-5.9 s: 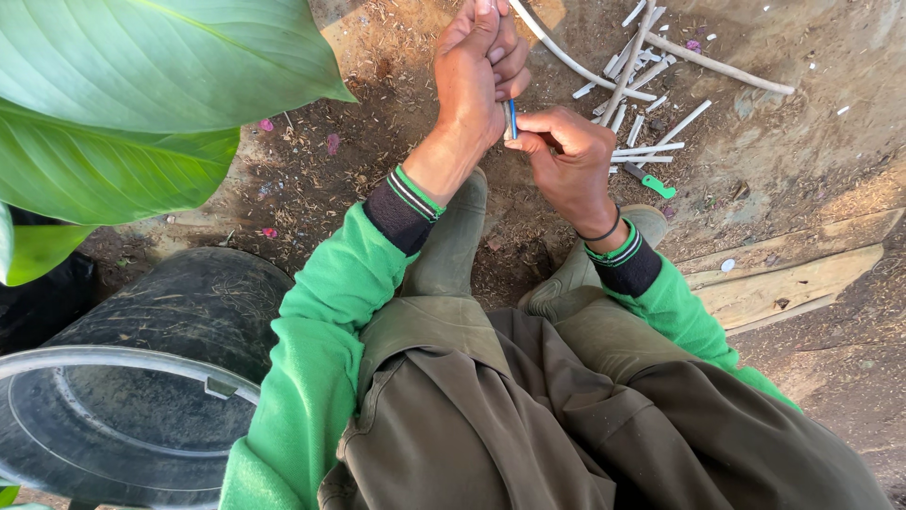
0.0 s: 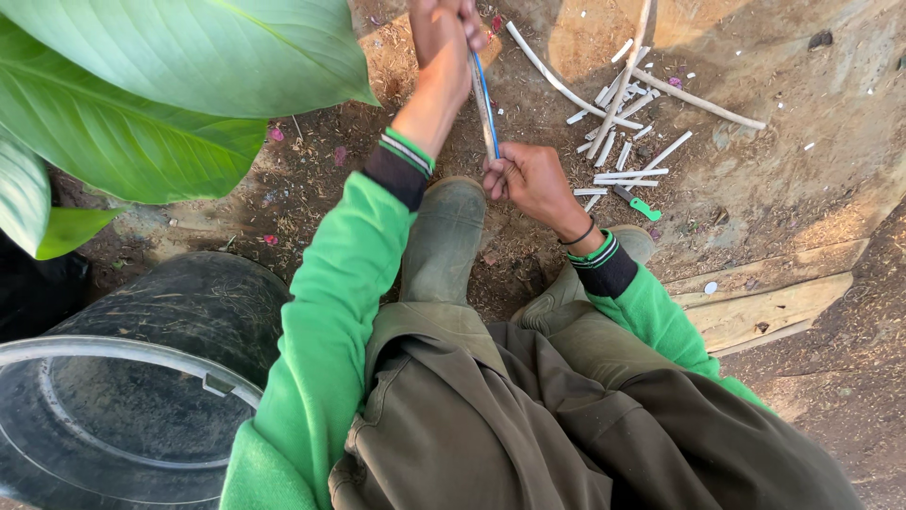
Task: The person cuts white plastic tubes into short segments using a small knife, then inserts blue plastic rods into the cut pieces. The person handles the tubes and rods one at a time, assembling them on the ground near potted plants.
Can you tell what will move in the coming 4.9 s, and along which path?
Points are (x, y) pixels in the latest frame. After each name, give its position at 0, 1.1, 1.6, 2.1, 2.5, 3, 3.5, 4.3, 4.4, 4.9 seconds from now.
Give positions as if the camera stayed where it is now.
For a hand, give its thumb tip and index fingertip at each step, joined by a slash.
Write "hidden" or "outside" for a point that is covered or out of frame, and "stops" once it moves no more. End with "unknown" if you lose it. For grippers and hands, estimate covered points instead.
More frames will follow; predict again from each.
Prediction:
long white plastic tube: (478, 88) (499, 24) (581, 31) outside (626, 22) (654, 60) (663, 68) (619, 60) (622, 65) (641, 29)
thin blue plastic rod: (484, 88) (507, 51) (567, 76) (587, 66) (602, 73) (629, 97) (633, 100) (584, 87) (587, 95) (602, 92)
right hand: (494, 160)/(488, 169) (553, 94)/(529, 99) (589, 36)/(580, 3) (594, 49)/(601, 26) (617, 41)/(617, 30) (701, 10)/(679, 8) (730, 0)/(702, 14) (672, 26)/(655, 31) (677, 25)/(659, 29) (678, 30)/(660, 36)

